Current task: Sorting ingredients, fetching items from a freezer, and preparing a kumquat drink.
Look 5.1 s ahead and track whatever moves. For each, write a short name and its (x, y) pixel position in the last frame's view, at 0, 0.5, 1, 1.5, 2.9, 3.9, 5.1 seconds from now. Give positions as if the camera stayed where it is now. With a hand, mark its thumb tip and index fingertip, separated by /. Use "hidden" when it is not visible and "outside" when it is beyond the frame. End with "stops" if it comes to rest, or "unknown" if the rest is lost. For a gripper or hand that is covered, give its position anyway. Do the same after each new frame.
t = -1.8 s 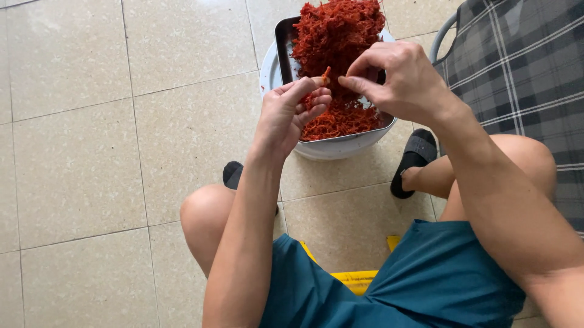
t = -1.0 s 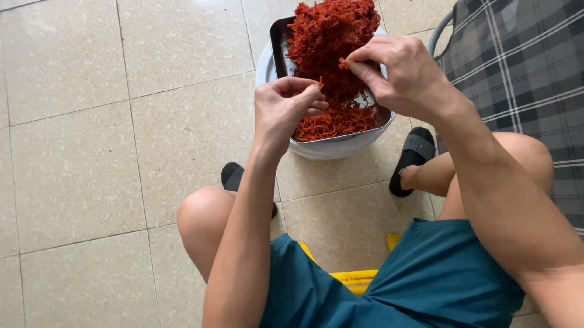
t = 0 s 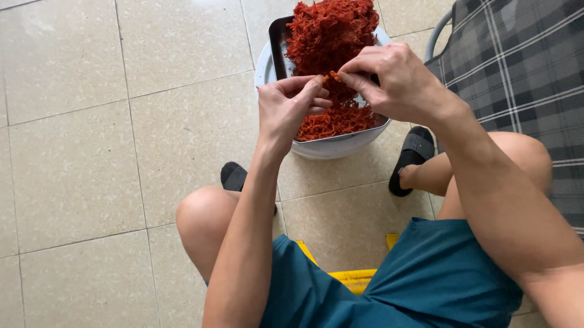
small piece of red shredded food: (332, 77) (330, 82) (335, 95) (324, 90) (340, 81) (334, 79) (331, 72)
left hand: (319, 80)/(321, 80) (319, 92)/(322, 81) (331, 101)/(323, 103) (321, 92)/(316, 57) (335, 84)/(340, 84) (332, 87)/(336, 82) (320, 83)/(319, 76)
right hand: (347, 81)/(340, 74) (341, 85)/(339, 82) (347, 93)/(350, 84) (335, 92)/(330, 89) (345, 72)/(348, 71) (345, 83)/(341, 80) (343, 77)/(343, 73)

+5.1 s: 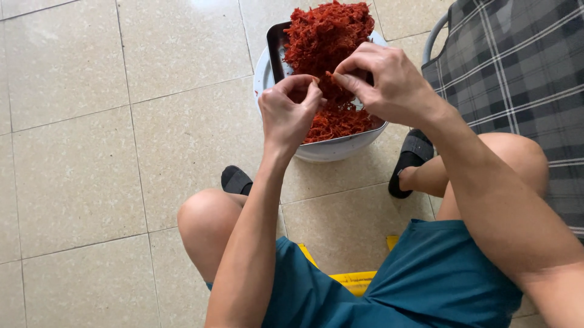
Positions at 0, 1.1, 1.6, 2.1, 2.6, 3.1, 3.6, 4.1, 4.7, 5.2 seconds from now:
small piece of red shredded food: (328, 77) (325, 78) (329, 83) (337, 95) (337, 91) (323, 91) (337, 78) (330, 86) (322, 105) (328, 83)
left hand: (317, 87)/(316, 80) (311, 88)/(311, 83) (327, 91)/(332, 88) (325, 103)/(327, 109) (299, 79)/(315, 69) (318, 91)/(293, 53) (335, 89)/(338, 80) (324, 89)/(329, 87) (305, 74)/(330, 96) (314, 78)/(320, 83)
right hand: (340, 81)/(340, 77) (343, 78)/(342, 73) (338, 83)/(336, 82) (351, 87)/(352, 86) (343, 91)/(352, 88) (337, 97)/(328, 87) (343, 78)/(337, 71) (343, 78)/(345, 76) (328, 108)/(327, 102) (343, 80)/(340, 79)

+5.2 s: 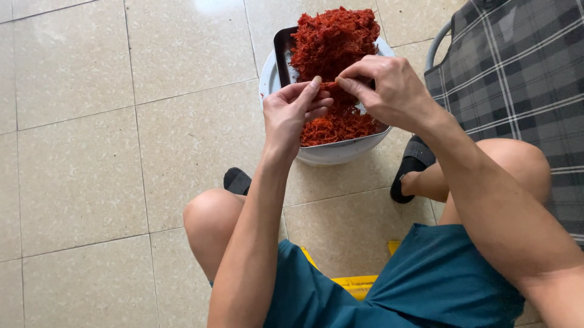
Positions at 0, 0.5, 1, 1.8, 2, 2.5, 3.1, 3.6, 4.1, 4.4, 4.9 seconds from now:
small piece of red shredded food: (328, 86) (334, 82) (325, 78) (341, 78) (334, 82) (330, 95) (329, 90) (329, 88) (325, 84) stops
left hand: (315, 81)/(321, 86) (329, 88)/(331, 78) (317, 84)/(321, 81) (319, 94)/(325, 81) (330, 90)/(331, 84) (325, 96)/(331, 97) (322, 94)/(332, 87) (328, 94)/(335, 92) (317, 86)/(323, 84) (322, 88)/(326, 86) (315, 87)/(317, 81)
right hand: (343, 82)/(341, 82) (345, 86)/(339, 85) (347, 81)/(350, 77) (350, 72)/(348, 71) (342, 82)/(340, 81) (351, 86)/(356, 80) (341, 89)/(339, 87) (334, 88)/(336, 83) (340, 90)/(337, 79) (333, 95)/(334, 88) (344, 76)/(345, 75)

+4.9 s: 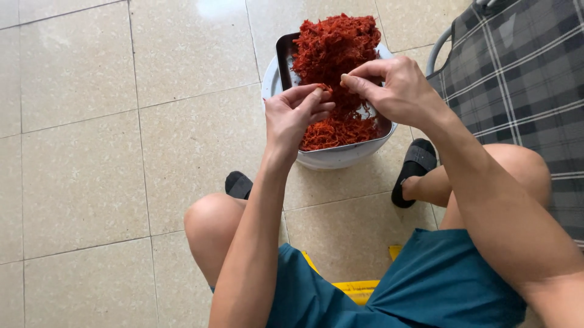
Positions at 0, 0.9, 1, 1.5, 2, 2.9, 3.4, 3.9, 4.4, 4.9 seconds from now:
small piece of red shredded food: (328, 89) (312, 81) (313, 81) (326, 80) (328, 93) (325, 77) (326, 81) (327, 76) stops
left hand: (318, 92)/(320, 87) (305, 84)/(305, 79) (306, 82)/(309, 79) (323, 84)/(325, 85) (326, 98)/(327, 94) (319, 79)/(321, 73) (323, 85)/(325, 72) (326, 83)/(332, 83) stops
right hand: (347, 82)/(347, 82) (328, 96)/(335, 103) (335, 98)/(331, 98) (335, 86)/(332, 86) (337, 101)/(331, 98) (332, 86)/(330, 81) (335, 85)/(332, 81) (335, 79)/(334, 76) (340, 77)/(336, 76) (340, 82)/(335, 81)

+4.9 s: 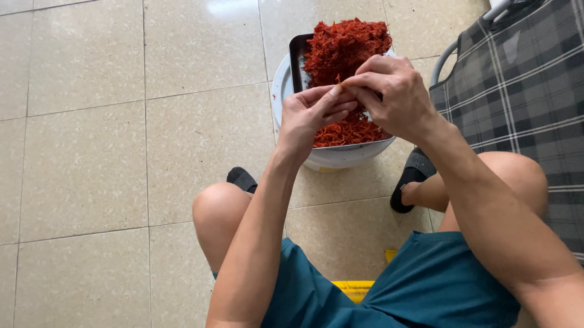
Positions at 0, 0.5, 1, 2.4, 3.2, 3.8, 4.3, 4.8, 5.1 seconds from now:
small piece of red shredded food: (340, 82) (347, 71) (347, 77) hidden hidden hidden hidden hidden hidden
left hand: (338, 91)/(344, 87) (330, 93)/(334, 93) (345, 96)/(342, 98) (298, 76)/(317, 72) (282, 56)/(295, 47) (315, 72)/(309, 15) (231, 39)/(210, 17) outside unknown
right hand: (352, 88)/(346, 87) (360, 72)/(357, 70) (356, 79)/(356, 76) (366, 102)/(351, 94) (337, 79)/(333, 53) (363, 78)/(349, 59) outside unknown

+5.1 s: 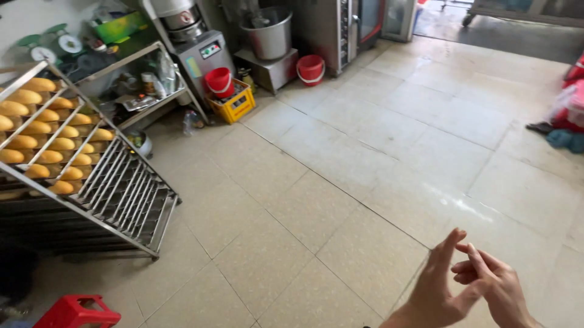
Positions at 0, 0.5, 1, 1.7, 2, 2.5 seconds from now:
left hand: (479, 276)/(455, 226) (236, 161)/(225, 156) (224, 85)/(213, 85) (192, 24)/(183, 26) (179, 22)/(170, 23) (180, 28)/(168, 27)
right hand: (472, 253)/(458, 247) (321, 95)/(317, 91) (277, 50)/(277, 44) (233, 29)/(235, 34) (241, 42)/(244, 48) (259, 55)/(265, 62)

